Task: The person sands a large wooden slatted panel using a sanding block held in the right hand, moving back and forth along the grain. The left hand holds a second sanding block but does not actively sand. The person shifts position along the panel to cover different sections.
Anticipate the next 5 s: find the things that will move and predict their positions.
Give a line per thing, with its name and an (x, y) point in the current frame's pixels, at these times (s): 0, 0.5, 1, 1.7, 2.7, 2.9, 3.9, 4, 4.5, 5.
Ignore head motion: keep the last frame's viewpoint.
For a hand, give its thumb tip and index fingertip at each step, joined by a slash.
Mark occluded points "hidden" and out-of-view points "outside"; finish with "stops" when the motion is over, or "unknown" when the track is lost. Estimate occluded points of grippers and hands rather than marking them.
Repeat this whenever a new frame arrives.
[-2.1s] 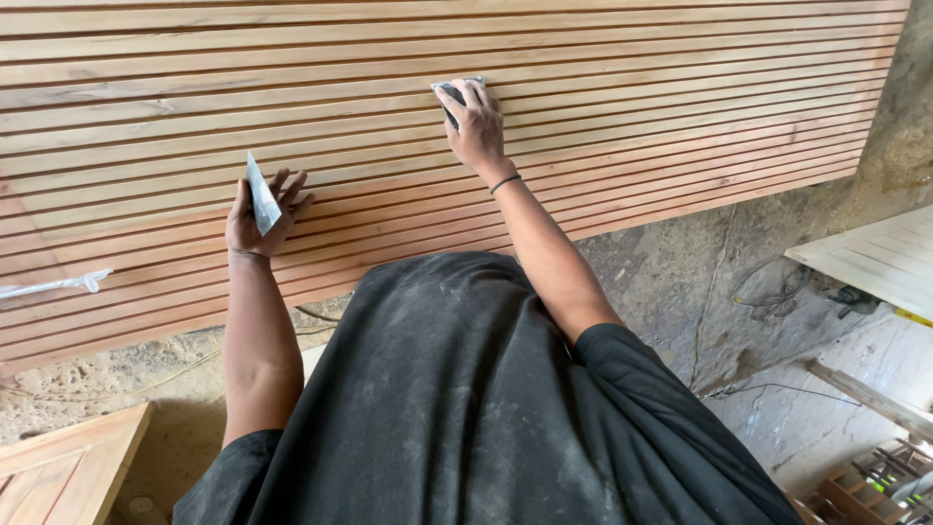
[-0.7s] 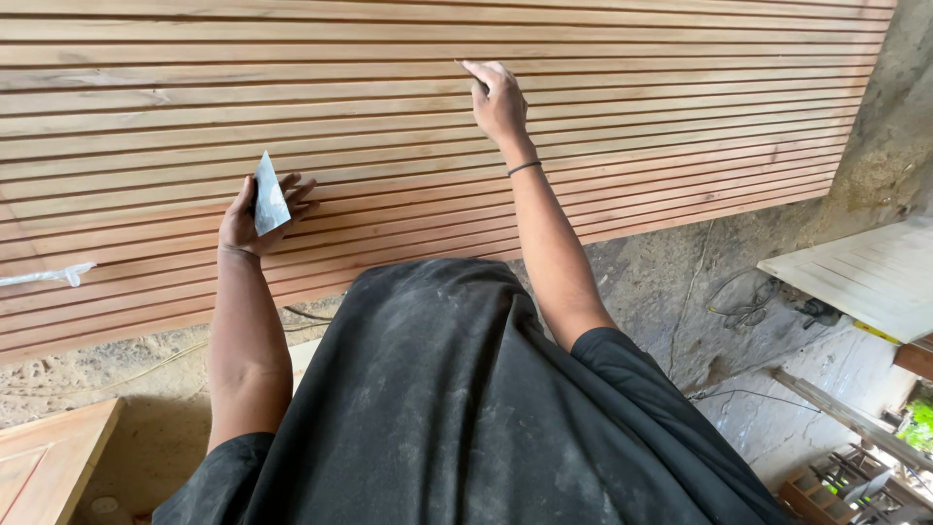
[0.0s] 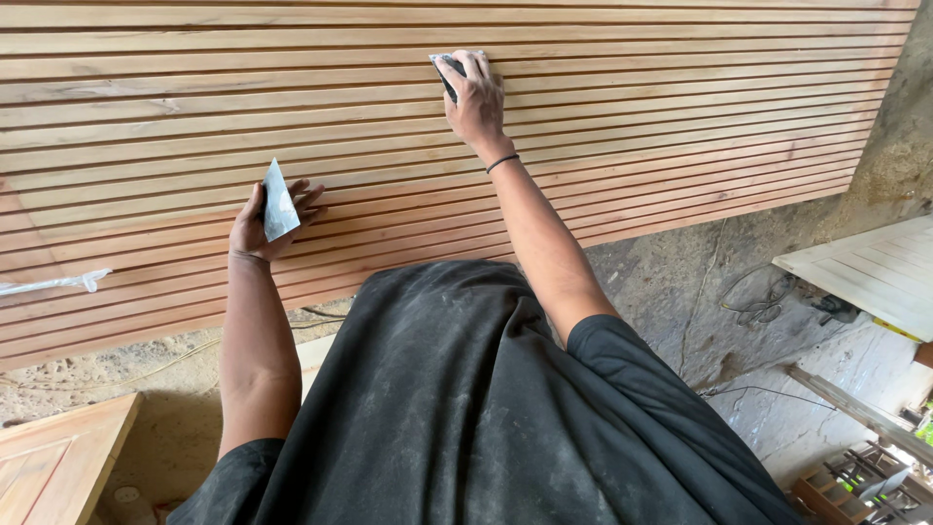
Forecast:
large metal putty scraper: (277, 204) (280, 205) (279, 203) (289, 207) (308, 195) (333, 167) (386, 201) (374, 208) (197, 161) (171, 168)
small dark putty scraper: (450, 73) (464, 62) (447, 59) (460, 61) (462, 54) (462, 104) (519, 208) (494, 214) (437, 173) (448, 116)
left hand: (253, 184)/(291, 173) (256, 185)/(297, 179) (254, 180)/(302, 175) (267, 185)/(306, 179) (284, 175)/(318, 170) (295, 158)/(315, 142) (343, 194)/(360, 224) (335, 201)/(350, 231) (141, 178)/(164, 146) (139, 168)/(166, 155)
right hand: (450, 88)/(438, 61) (466, 72)/(451, 58) (448, 61)/(439, 51) (460, 75)/(449, 50) (463, 67)/(449, 48) (472, 111)/(457, 83) (512, 246)/(481, 225) (484, 249)/(452, 229) (448, 182)/(419, 161) (448, 122)/(433, 100)

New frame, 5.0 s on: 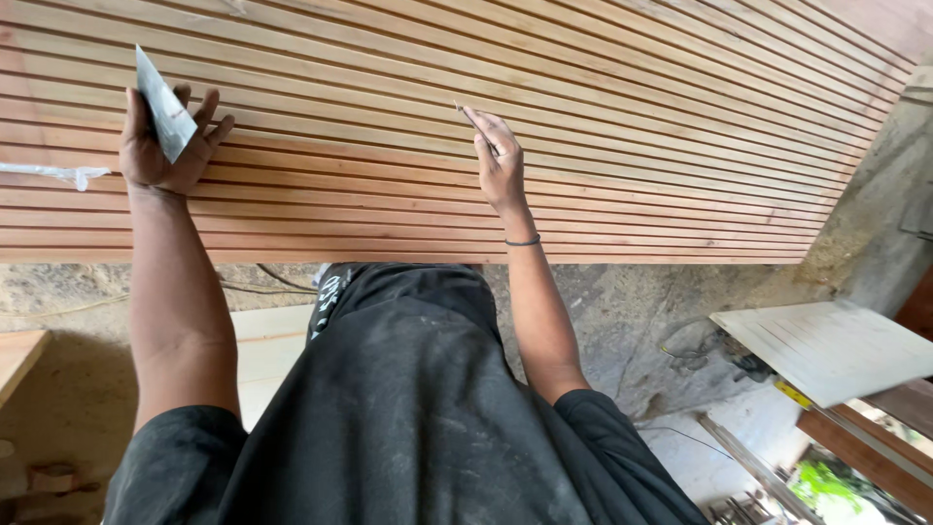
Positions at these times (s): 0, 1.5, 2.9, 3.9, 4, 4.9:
large metal putty scraper: (163, 108) (196, 127) (198, 237) (269, 386) (269, 386) (271, 377)
small dark putty scraper: (480, 131) (453, 102) (426, 96) (398, 105) (400, 90) (409, 107)
left hand: (126, 99)/(162, 93) (161, 102)/(204, 100) (149, 251)/(170, 231) (238, 402)/(241, 375) (240, 401)/(240, 375) (237, 392)/(239, 367)
right hand: (479, 138)/(469, 113) (436, 114)/(434, 82) (437, 110)/(409, 100) (418, 101)/(388, 114) (422, 105)/(388, 112) (423, 113)/(397, 128)

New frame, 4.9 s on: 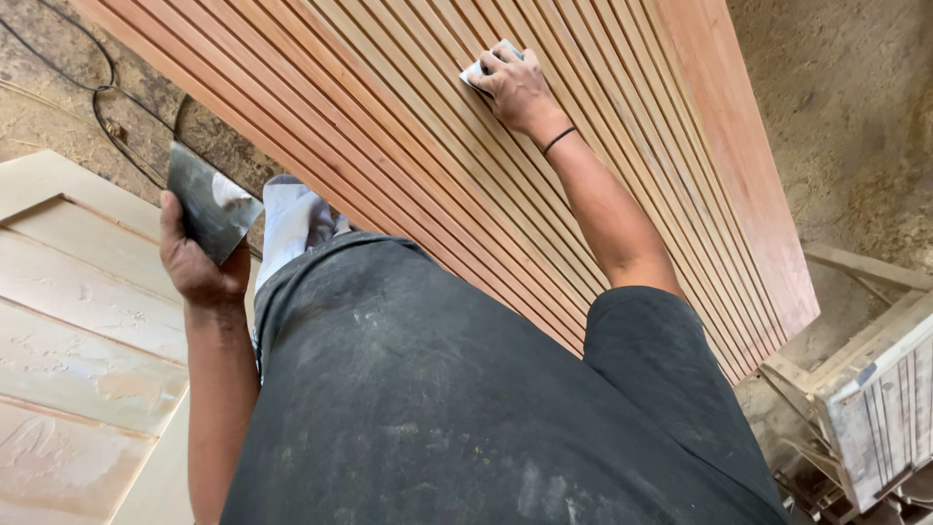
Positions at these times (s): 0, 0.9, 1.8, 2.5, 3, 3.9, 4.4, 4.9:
large metal putty scraper: (211, 203) (315, 163) (280, 188) (328, 237) (325, 203) (397, 172) (340, 153) (340, 131)
small dark putty scraper: (490, 70) (421, 197) (408, 190) (371, 207) (373, 227) (480, 224) (473, 176) (468, 150)
left hand: (160, 193)/(185, 168) (253, 153)/(292, 128) (235, 179)/(261, 212) (308, 211)/(322, 182) (312, 176)/(325, 161) (345, 152)/(365, 143) (263, 138)/(302, 143) (292, 121)/(325, 116)
right hand: (497, 82)/(469, 79) (430, 209)/(403, 194) (404, 234)/(378, 214) (377, 243)/(346, 227) (390, 246)/(351, 242) (501, 233)/(493, 235) (475, 203)/(454, 178) (460, 194)/(430, 156)

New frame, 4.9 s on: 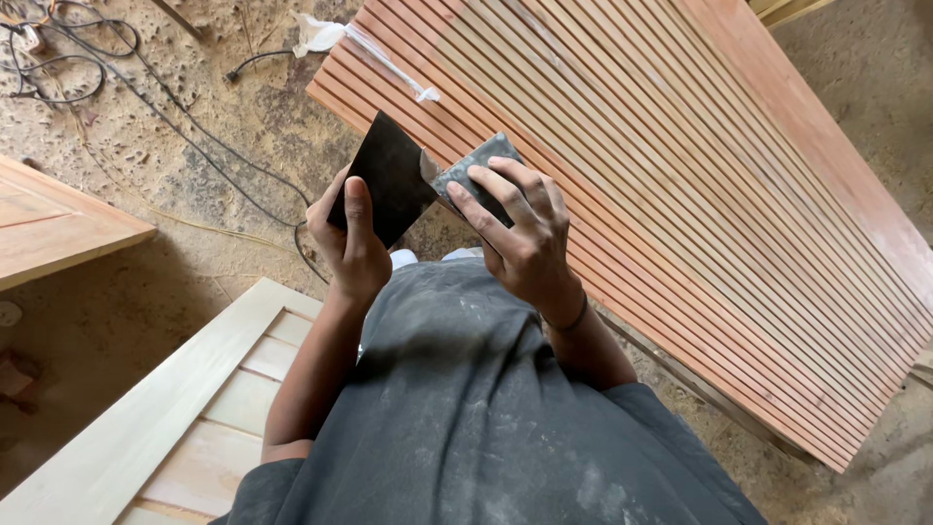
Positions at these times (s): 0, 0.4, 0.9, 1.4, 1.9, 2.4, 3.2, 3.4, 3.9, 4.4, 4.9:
large metal putty scraper: (388, 179) (387, 168) (420, 154) (433, 130) (435, 112) (400, 54) (407, 36) (410, 37) stops
small dark putty scraper: (481, 175) (468, 190) (509, 183) (551, 162) (524, 154) (563, 143) (579, 121) stops
left hand: (353, 174)/(379, 173) (355, 161)/(369, 191) (381, 128)/(394, 134) (399, 104)/(398, 149) (406, 85)/(414, 111) (369, 21)/(390, 24) (394, 12)/(415, 13) (395, 10)/(416, 13) (397, 9)/(416, 12) stops
right hand: (482, 211)/(453, 184) (459, 230)/(434, 203) (537, 212)/(523, 185) (545, 192)/(530, 161) (506, 180)/(491, 158) (576, 153)/(569, 130) (563, 124)/(576, 101) (559, 128)/(572, 106) stops

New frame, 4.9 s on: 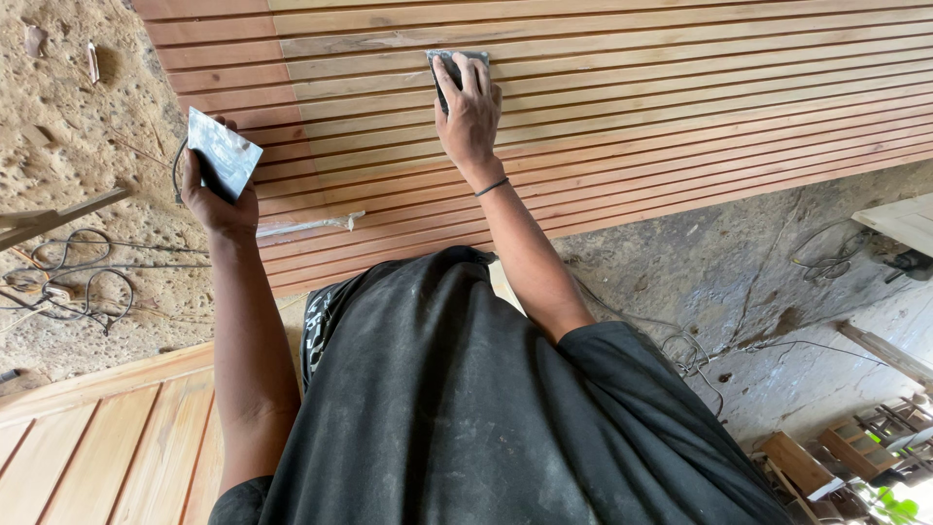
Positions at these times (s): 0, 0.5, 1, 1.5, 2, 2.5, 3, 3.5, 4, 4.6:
large metal putty scraper: (223, 153) (223, 155) (225, 152) (224, 157) (239, 149) (299, 148) (378, 155) (360, 159) (373, 171) hidden
small dark putty scraper: (458, 76) (456, 74) (456, 74) (454, 81) (462, 61) (424, 84) (472, 161) (521, 203) (485, 206) (411, 212)
left hand: (182, 152)/(199, 121) (182, 153)/(202, 122) (186, 154)/(203, 122) (183, 153)/(202, 120) (200, 147)/(221, 113) (260, 137)/(292, 113) (328, 146)/(355, 127) (304, 151)/(311, 136) (331, 172)/(349, 171) (433, 180)/(442, 150)
right hand: (440, 93)/(435, 57) (441, 100)/(434, 64) (443, 91)/(436, 60) (441, 98)/(434, 67) (447, 72)/(454, 51) (430, 97)/(413, 69) (467, 200)/(459, 170) (514, 241)/(491, 217) (465, 248)/(443, 225) (410, 228)/(401, 212)

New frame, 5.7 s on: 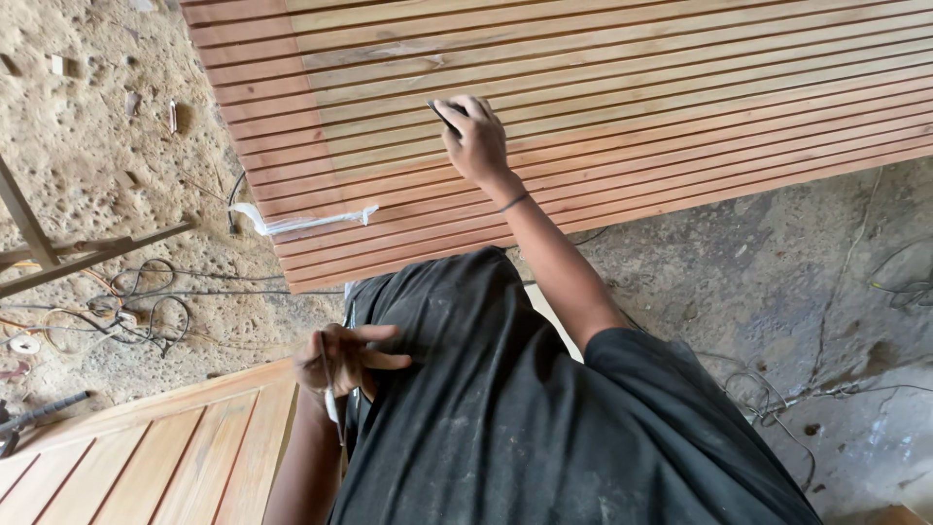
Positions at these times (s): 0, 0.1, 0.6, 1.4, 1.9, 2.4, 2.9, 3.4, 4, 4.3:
large metal putty scraper: (331, 397) (314, 385) (250, 323) (268, 307) (268, 305) (274, 302) (278, 299) (278, 298) (320, 220) (287, 250)
small dark putty scraper: (448, 117) (444, 103) (453, 90) (451, 94) (452, 90) (454, 89) (450, 96) (416, 96) (365, 228) (365, 250)
left hand: (310, 335)/(333, 349) (299, 337)/(318, 352) (243, 314)/(243, 310) (247, 287)/(259, 283) (245, 285)/(259, 282) (249, 280)/(263, 276) (252, 277)/(266, 276) (250, 276)/(265, 273) (271, 215)/(295, 211) (230, 250)/(259, 240)
right hand: (447, 124)/(437, 102) (439, 123)/(431, 95) (439, 113)/(436, 80) (436, 115)/(436, 83) (437, 115)/(436, 82) (437, 112)/(434, 77) (442, 111)/(441, 82) (401, 107)/(406, 84) (386, 244)/(354, 223) (377, 283)/(342, 261)

